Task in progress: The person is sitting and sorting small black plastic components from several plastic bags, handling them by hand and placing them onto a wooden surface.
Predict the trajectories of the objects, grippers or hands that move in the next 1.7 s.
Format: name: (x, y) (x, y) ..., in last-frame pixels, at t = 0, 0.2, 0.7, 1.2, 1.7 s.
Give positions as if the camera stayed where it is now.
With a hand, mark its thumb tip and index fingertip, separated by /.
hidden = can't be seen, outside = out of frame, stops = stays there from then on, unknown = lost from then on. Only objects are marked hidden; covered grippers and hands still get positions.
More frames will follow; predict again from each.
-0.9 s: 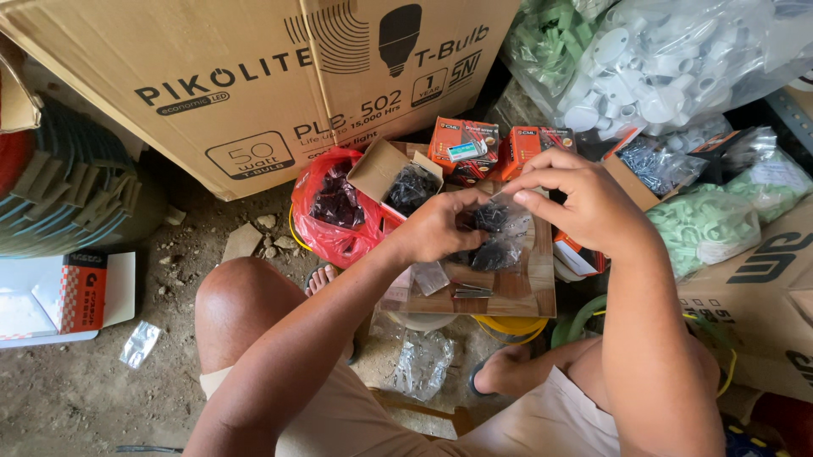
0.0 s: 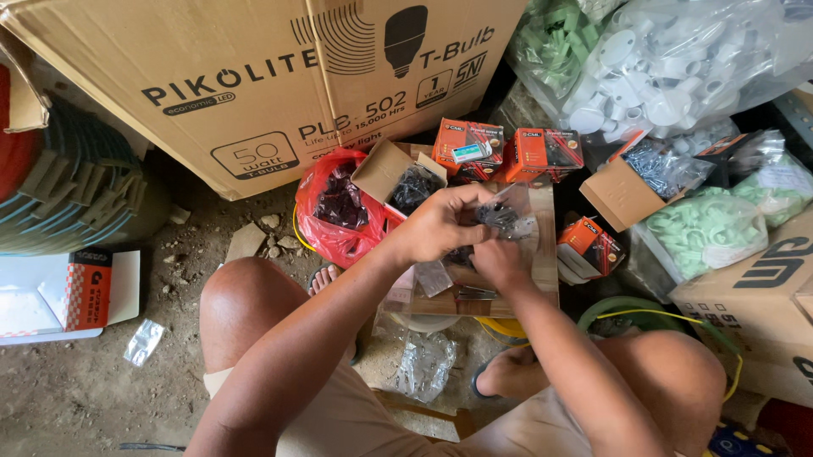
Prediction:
left hand: (493, 233)/(504, 212) (493, 234)/(509, 201) (489, 220)/(505, 197) (486, 217)/(498, 193) (490, 231)/(503, 207)
right hand: (469, 258)/(485, 243) (475, 252)/(476, 254) (470, 249)/(475, 252) (524, 188)/(515, 191) (535, 195)/(533, 198)

